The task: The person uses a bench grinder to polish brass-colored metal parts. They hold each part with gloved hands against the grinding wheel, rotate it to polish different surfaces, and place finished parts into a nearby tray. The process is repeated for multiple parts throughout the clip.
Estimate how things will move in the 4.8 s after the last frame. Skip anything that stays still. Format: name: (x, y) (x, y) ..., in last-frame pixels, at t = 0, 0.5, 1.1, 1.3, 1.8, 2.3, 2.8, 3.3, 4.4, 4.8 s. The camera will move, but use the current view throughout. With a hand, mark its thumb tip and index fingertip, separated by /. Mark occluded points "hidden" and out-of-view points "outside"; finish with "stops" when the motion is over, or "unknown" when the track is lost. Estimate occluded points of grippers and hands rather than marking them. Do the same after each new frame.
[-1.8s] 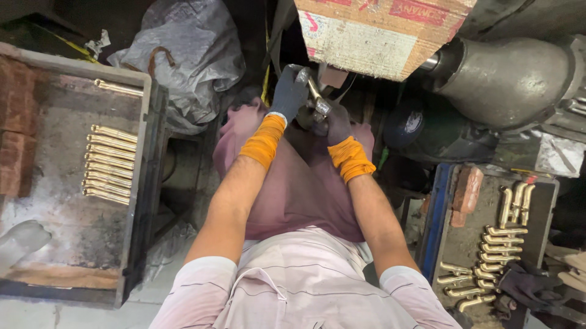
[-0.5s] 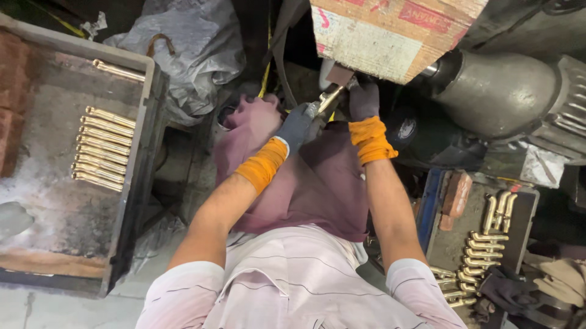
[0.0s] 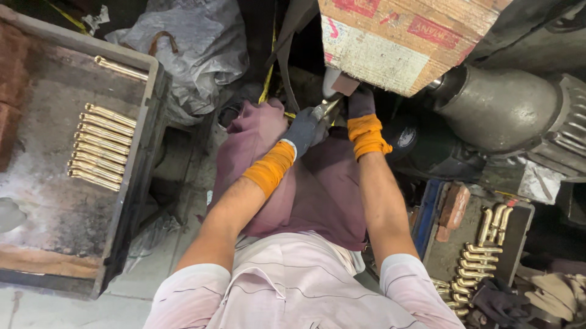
curved brass handle: (331, 104) (338, 104) (340, 105) (340, 104) (331, 106) (331, 104) (330, 102) (335, 104) (329, 107) (341, 139)
left hand: (322, 109)/(326, 115) (321, 107)/(326, 112) (316, 88)/(318, 93) (318, 87)/(317, 88) (317, 95)/(313, 96) (317, 90)/(312, 90) (314, 83)/(312, 90) (314, 83)/(311, 83) (315, 88)/(311, 93) (323, 118)/(323, 122)
right hand: (342, 103)/(343, 89) (360, 91)/(354, 90) (351, 116)/(355, 102) (347, 116)/(352, 101) (348, 110)/(342, 109) (345, 104)/(340, 110) (347, 108)/(343, 102) (345, 113)/(347, 101) (349, 107)/(342, 119) (364, 151)/(359, 138)

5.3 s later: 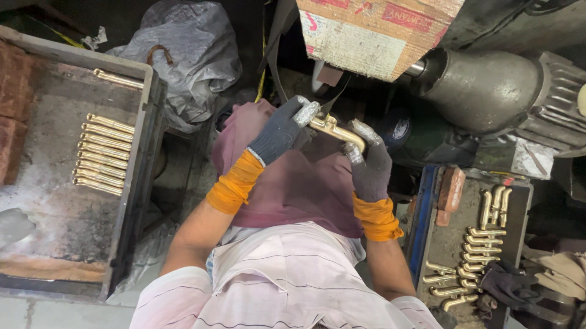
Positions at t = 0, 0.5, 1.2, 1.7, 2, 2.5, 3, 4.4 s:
curved brass handle: (335, 130) (339, 132) (338, 140) (341, 141) (342, 141) (342, 143) (340, 146) (315, 104)
reddish-brown polishing compound bar: (451, 189) (451, 189) (451, 189) (451, 189) (451, 189) (451, 189) (451, 189) (455, 170)
left hand: (310, 111)/(313, 113) (314, 112)/(315, 115) (338, 107)/(340, 110) (344, 106)/(345, 107) (344, 104)/(347, 109) (344, 105)/(348, 109) (346, 106)/(351, 106) (297, 99)/(298, 90)
right hand: (349, 145)/(357, 126) (348, 147)/(361, 130) (341, 163)/(333, 158) (343, 165)/(335, 158) (341, 167)/(338, 156) (334, 173)/(339, 152) (336, 172)/(329, 154) (439, 170)/(458, 174)

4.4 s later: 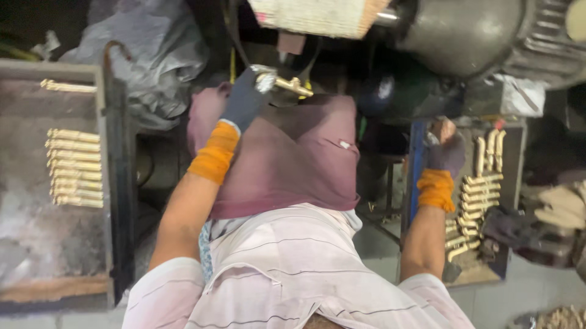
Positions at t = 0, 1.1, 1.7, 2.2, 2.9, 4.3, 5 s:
curved brass handle: (288, 85) (279, 76) (293, 87) (294, 84) (297, 77) (296, 71) (292, 74)
reddish-brown polishing compound bar: (445, 133) (296, 88) (428, 130) (451, 129) (454, 147) stops
left hand: (269, 82)/(268, 73) (271, 68)/(266, 69) (274, 78)/(274, 70) (275, 80)/(275, 73) (287, 81)/(285, 67) (284, 71)/(284, 61) (272, 59)/(272, 65)
right hand: (428, 135)/(448, 137) (292, 100)/(306, 77) (416, 125)/(428, 123) (439, 125)/(456, 127) (318, 80)/(311, 70) (314, 78)/(311, 65) (311, 75)/(306, 74)

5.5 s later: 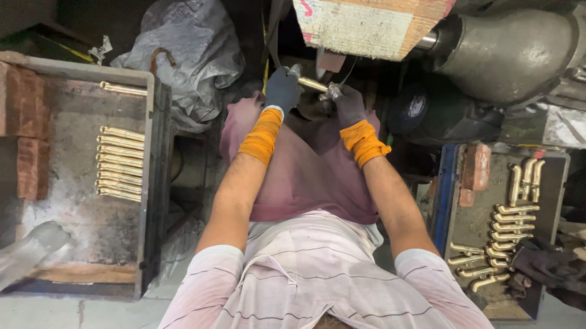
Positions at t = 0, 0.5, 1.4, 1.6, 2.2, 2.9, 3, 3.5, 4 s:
curved brass handle: (313, 84) (315, 80) (311, 77) (311, 76) (310, 83) (337, 123) (339, 126) (330, 106) (314, 88)
left hand: (299, 69)/(294, 77) (308, 60)/(307, 48) (304, 49)/(298, 47) (300, 52)/(292, 53) (294, 65)/(289, 70) (314, 135)/(314, 112) (316, 138)/(317, 114) (316, 120)/(311, 111) (317, 100)/(317, 109)
right hand: (330, 87)/(326, 91) (315, 99)/(315, 94) (320, 93)/(315, 95) (322, 91)/(317, 91) (328, 92)/(324, 88) (365, 129)/(366, 110) (366, 130)/(371, 110) (353, 106)/(354, 86) (328, 72)/(324, 73)

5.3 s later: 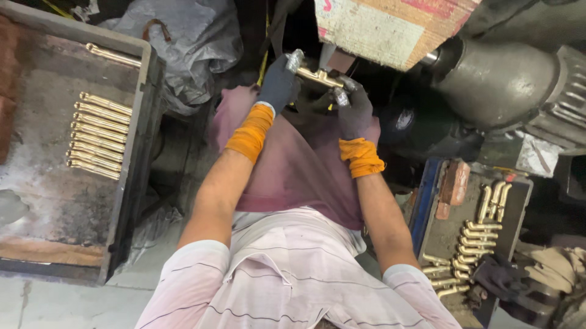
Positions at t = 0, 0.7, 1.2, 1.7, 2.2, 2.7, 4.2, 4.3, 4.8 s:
curved brass handle: (320, 78) (319, 87) (320, 88) (323, 86) (320, 83) (317, 83) (315, 108) (318, 119) (333, 133)
left hand: (296, 62)/(299, 62) (307, 79)/(302, 72) (308, 87)/(303, 78) (312, 77)/(307, 76) (309, 74)/(308, 71) (306, 70)/(299, 70) (305, 76)/(311, 81) (314, 83)/(317, 89) (341, 97)/(350, 95)
right hand: (338, 92)/(342, 80) (337, 89)/(334, 90) (338, 89)/(333, 94) (339, 89)/(333, 91) (334, 90)/(326, 89) (328, 89)/(320, 87) (334, 135)/(325, 131) (329, 154)/(325, 146) (326, 171)/(336, 163)

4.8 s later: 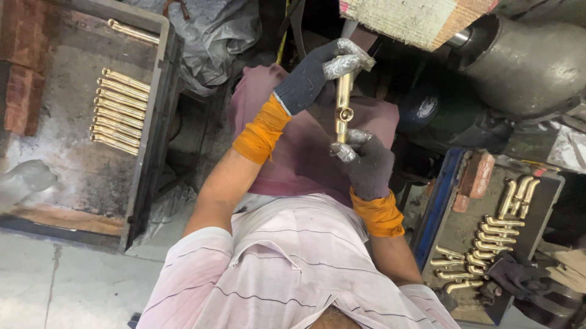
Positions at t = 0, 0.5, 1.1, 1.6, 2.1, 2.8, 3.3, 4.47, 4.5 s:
curved brass handle: (343, 103) (347, 105) (367, 102) (371, 112) (370, 115) (357, 87) (345, 66) (337, 61) (337, 61)
left hand: (353, 63)/(363, 61) (354, 63)/(365, 62) (347, 69)/(354, 70) (356, 97)/(360, 85) (355, 108)/(359, 94) (353, 95)/(360, 79) (339, 71)/(339, 55) (321, 43)/(320, 55) (321, 43)/(320, 56)
right hand: (335, 145)/(346, 136) (334, 149)/(352, 138) (395, 124)/(386, 117) (404, 123)/(388, 119) (404, 126)/(392, 116) (374, 97)/(368, 83) (354, 73)/(354, 60) (359, 65)/(354, 64) (359, 64)/(354, 64)

